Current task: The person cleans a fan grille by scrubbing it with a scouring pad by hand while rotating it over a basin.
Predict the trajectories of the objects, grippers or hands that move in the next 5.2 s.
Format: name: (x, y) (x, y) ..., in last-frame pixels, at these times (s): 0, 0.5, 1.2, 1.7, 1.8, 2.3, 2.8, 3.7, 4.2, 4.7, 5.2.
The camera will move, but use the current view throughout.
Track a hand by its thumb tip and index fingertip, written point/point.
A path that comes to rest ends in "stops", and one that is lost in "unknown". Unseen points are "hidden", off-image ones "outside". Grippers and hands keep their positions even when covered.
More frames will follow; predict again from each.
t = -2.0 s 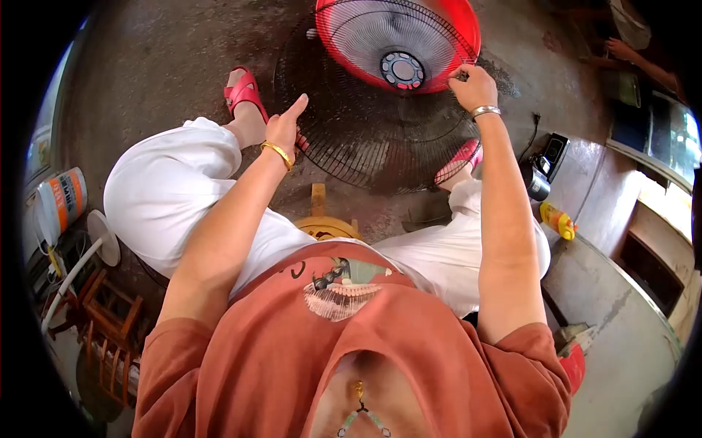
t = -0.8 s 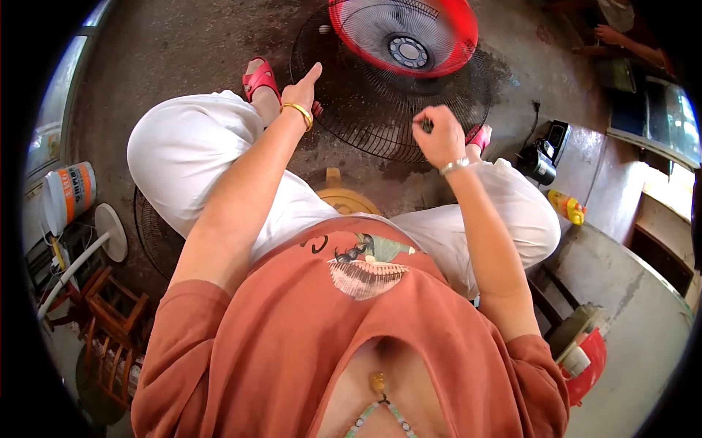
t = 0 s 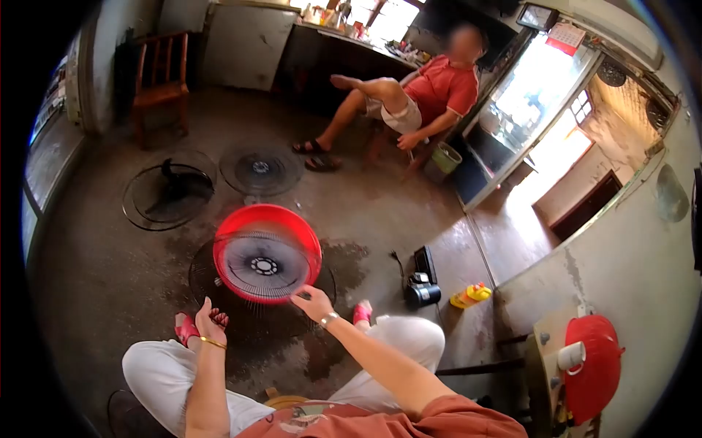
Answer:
steel wool scouring pad: (304, 296) (316, 311) (305, 288) (303, 293) (301, 296) (297, 304) (284, 311) (268, 303) (264, 297) (254, 306) (258, 296)
left hand: (204, 296)/(210, 315) (222, 310)/(232, 319) (229, 308)/(243, 320) (226, 299)/(241, 311) (230, 302)/(240, 311) (263, 328)/(245, 316) (260, 321)/(251, 320) (259, 318)/(254, 319) (261, 317)/(255, 321) (261, 317)/(257, 321) (267, 321)/(264, 323)
right hand: (293, 297)/(296, 295) (304, 315)/(306, 313) (292, 294)/(292, 292) (290, 296)/(291, 292) (288, 299)/(288, 295) (285, 306)/(286, 301) (276, 313)/(277, 306) (259, 307)/(260, 303) (254, 300)/(256, 296) (246, 309)/(247, 305) (248, 300)/(251, 294)

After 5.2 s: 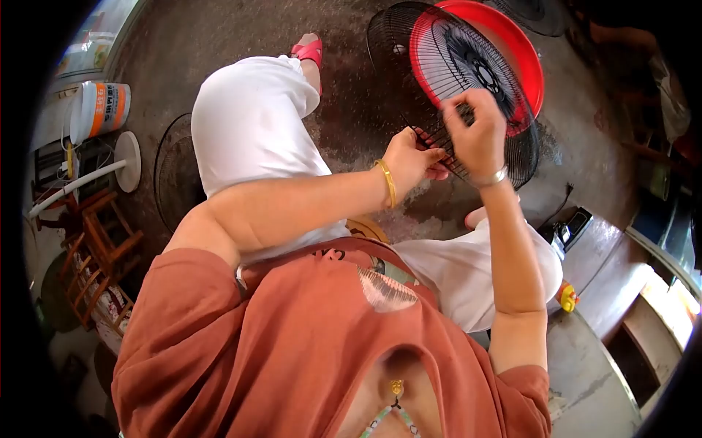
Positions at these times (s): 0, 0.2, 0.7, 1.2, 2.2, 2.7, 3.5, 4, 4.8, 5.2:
black wire fan grille: (480, 77) (482, 78) (480, 73) (483, 78) (493, 85) (494, 89) (482, 73) (483, 80) (485, 86) (487, 87)
steel wool scouring pad: (465, 113) (484, 106) (460, 129) (465, 133) (520, 130) (495, 133) (511, 146) (461, 158) (493, 139) (488, 147)
left hand: (443, 147)/(435, 144) (440, 155)/(436, 151) (414, 105)/(412, 120) (410, 108)/(404, 123) (412, 105)/(407, 124) (413, 111)/(407, 133) (384, 58)/(381, 84) (407, 93)/(385, 110) (410, 96)/(387, 114) (410, 92)/(391, 110)
right hand: (447, 105)/(457, 102) (466, 100)/(476, 100) (449, 138)/(459, 120) (457, 130)/(463, 124) (505, 121)/(507, 118) (487, 127)/(492, 127) (515, 132)/(513, 128) (454, 155)/(461, 151) (485, 131)/(489, 132) (475, 143)/(483, 136)

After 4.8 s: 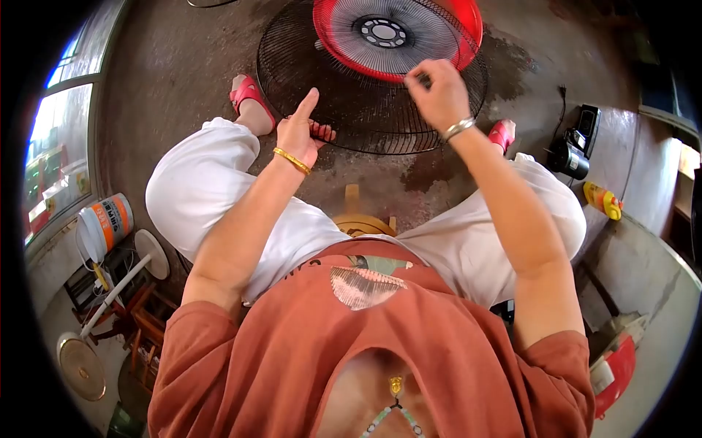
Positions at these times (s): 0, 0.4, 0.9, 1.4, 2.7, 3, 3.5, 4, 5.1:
steel wool scouring pad: (423, 81) (416, 93) (403, 80) (431, 64) (403, 89) (426, 86) (417, 94) (423, 85) (423, 78)
right hand: (410, 78)/(416, 76) (400, 97)/(405, 86) (390, 84)/(396, 81) (420, 62)/(416, 54) (398, 91)/(403, 86) (411, 93)/(412, 86) (407, 97)/(398, 88) (408, 88)/(410, 82) (404, 92)/(415, 88)

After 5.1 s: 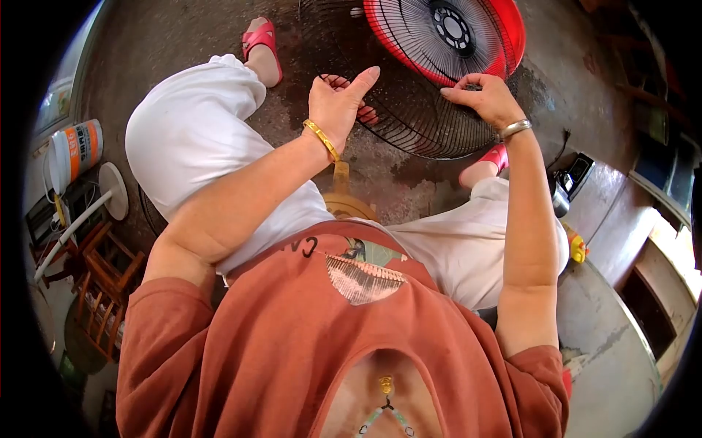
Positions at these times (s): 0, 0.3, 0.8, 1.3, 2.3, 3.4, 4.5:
black wire fan grille: (450, 31) (450, 31) (465, 34) (479, 47) (491, 57) stops
steel wool scouring pad: (469, 89) (474, 90) (470, 95) (470, 106) (471, 113) stops
left hand: (371, 67)/(345, 83) (372, 66)/(346, 84) (382, 71)/(350, 78) (394, 79)/(357, 79) (400, 62)/(362, 60) (399, 53)/(363, 57) (402, 53)/(367, 53)
right hand: (448, 95)/(456, 94) (454, 94)/(458, 93) (450, 101)/(459, 101) (450, 117)/(458, 115) (451, 119)/(456, 115) (455, 111)/(462, 108) (455, 115)/(462, 113)

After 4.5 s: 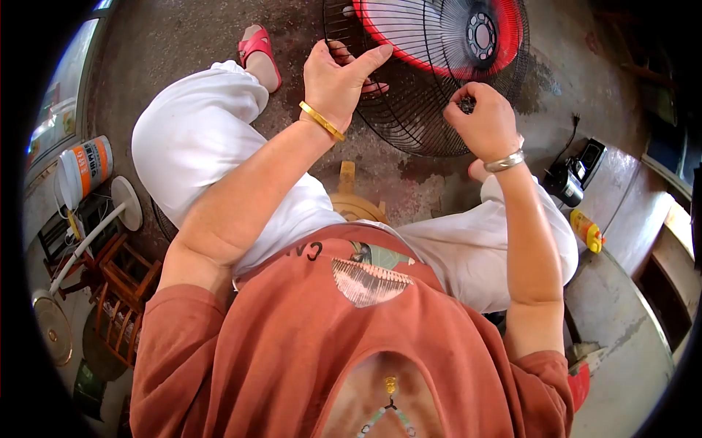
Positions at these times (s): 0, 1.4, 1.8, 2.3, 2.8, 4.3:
steel wool scouring pad: (466, 104) (454, 76) (457, 65) (449, 68) (462, 59) (462, 77)
left hand: (385, 47)/(350, 52) (366, 51)/(331, 64) (371, 51)/(336, 65) (377, 54)/(341, 63) (376, 52)/(341, 62) (364, 49)/(327, 63)
right hand: (450, 107)/(458, 103) (444, 70)/(449, 63) (446, 60)/(449, 53) (434, 63)/(441, 54) (446, 54)/(451, 50) (448, 71)/(456, 66)

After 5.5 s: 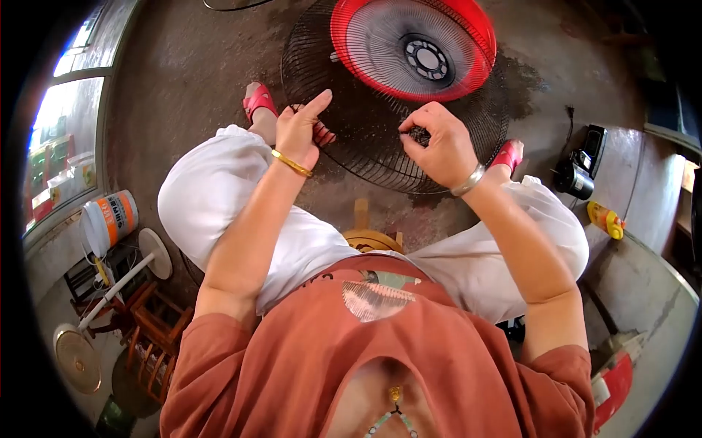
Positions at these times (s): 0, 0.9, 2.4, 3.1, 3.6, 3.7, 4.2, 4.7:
black wire fan grille: (426, 60) (416, 55) (398, 58) (398, 53) (400, 51) (401, 51) (399, 44) (393, 47)
steel wool scouring pad: (418, 135) (418, 114) (450, 146) (478, 157) (454, 170) (448, 173) (440, 171) (434, 174)
left hand: (328, 93)/(303, 109) (322, 86)/(300, 104) (326, 106)/(308, 119) (318, 98)/(301, 109) (300, 89)/(306, 98) (302, 89)/(309, 105) (314, 109)/(344, 127) (340, 140)/(339, 134)
right hand: (406, 138)/(408, 129) (402, 114)/(405, 107) (438, 129)/(435, 131) (473, 129)/(471, 142) (461, 139)/(453, 153) (457, 139)/(448, 155) (456, 134)/(441, 152) (446, 137)/(434, 155)

